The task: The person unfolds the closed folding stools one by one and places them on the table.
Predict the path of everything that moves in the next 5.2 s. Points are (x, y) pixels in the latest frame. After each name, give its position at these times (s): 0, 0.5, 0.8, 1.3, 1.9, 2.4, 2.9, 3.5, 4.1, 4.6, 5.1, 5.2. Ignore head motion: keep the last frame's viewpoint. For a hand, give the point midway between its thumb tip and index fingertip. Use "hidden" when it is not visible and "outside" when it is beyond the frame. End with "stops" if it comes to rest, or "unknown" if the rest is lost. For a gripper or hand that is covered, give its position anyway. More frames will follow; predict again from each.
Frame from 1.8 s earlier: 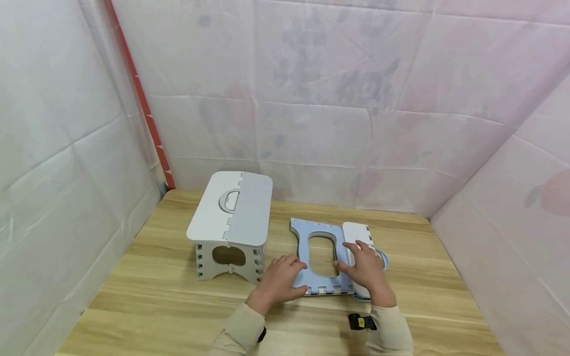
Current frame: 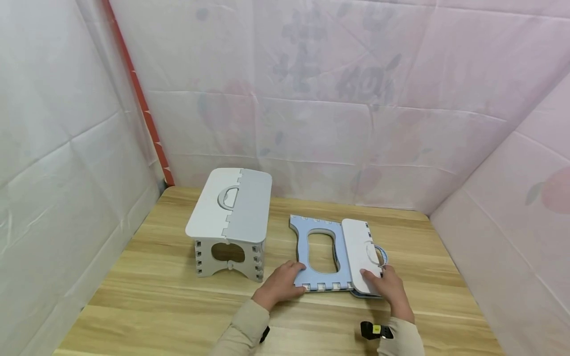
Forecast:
blue and white folding stool: (338, 255) (338, 254) (341, 256) (347, 253) (351, 250) (355, 248) (359, 246) (362, 243) (364, 240) (364, 238) stops
left hand: (314, 282) (314, 282) (317, 282) (321, 280) (323, 278) (325, 278) (329, 278) (335, 279) (340, 279) (344, 278) (348, 279) (349, 279)
right hand: (384, 274) (384, 278) (390, 279) (395, 276) (395, 276) (400, 273) (403, 269) (414, 266) (414, 260) (414, 256) (407, 249) (406, 249)

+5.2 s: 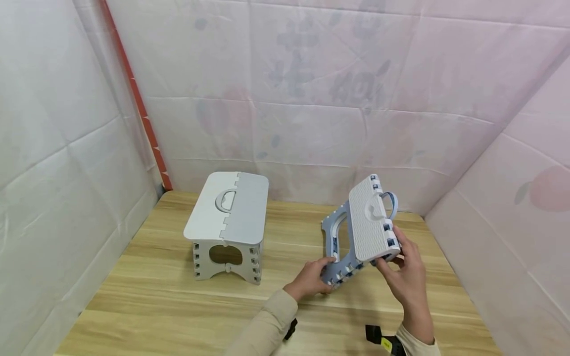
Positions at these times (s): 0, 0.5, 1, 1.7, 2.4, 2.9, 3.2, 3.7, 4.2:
blue and white folding stool: (359, 234) (356, 231) (351, 227) stops
left hand: (345, 279) (346, 278) (348, 276) (347, 276) (351, 263) stops
right hand: (399, 247) (391, 239) (379, 236) (376, 235) (374, 234) (375, 234) (379, 238) (373, 248) (365, 256)

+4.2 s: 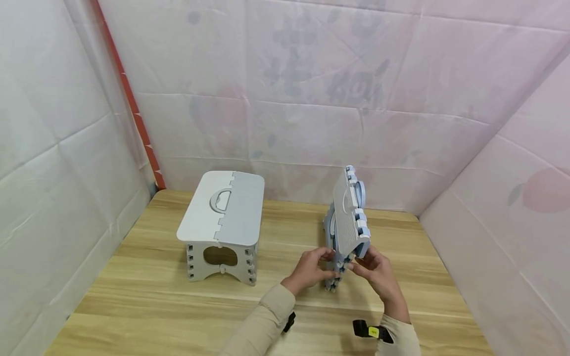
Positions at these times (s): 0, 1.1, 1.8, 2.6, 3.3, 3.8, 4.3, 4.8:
left hand: (348, 268) (344, 269) (344, 268) (334, 266) (330, 264) stops
right hand: (362, 257) (357, 262) (370, 262) (374, 261) (378, 262) stops

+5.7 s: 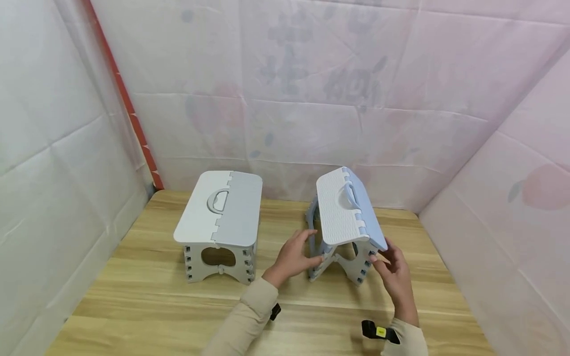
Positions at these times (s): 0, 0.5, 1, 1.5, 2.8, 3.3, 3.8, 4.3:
left hand: (330, 246) (337, 238) (354, 240) stops
right hand: (390, 249) (394, 240) (385, 230) (380, 228) (379, 231) (378, 234) (378, 235) (374, 238)

